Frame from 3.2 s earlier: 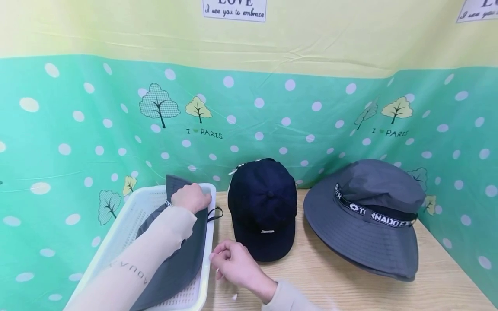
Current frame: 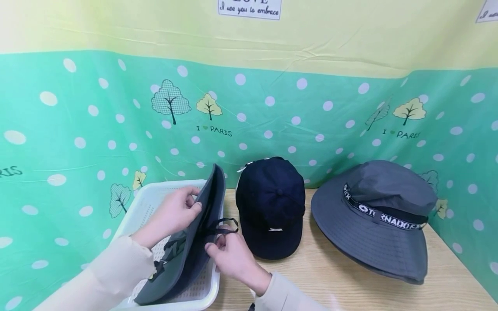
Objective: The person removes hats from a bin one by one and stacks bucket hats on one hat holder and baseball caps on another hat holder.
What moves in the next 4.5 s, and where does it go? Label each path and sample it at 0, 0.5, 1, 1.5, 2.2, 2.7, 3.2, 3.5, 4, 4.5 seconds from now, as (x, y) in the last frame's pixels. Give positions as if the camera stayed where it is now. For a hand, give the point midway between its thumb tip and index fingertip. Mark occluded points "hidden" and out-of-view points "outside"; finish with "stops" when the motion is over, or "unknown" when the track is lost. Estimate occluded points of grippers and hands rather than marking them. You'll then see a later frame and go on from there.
gray bucket hat with lettered band: (185, 243) (190, 234) (182, 221) (175, 209) (167, 191) (159, 180) (158, 202) (162, 213) (164, 218) (173, 217)
left hand: (196, 202) (177, 214) (137, 195) (108, 189) (82, 178) (67, 181) unknown
right hand: (204, 249) (214, 241) (227, 240) (234, 238) (236, 232) (230, 225) (229, 216) (223, 216) (232, 204) (241, 195)

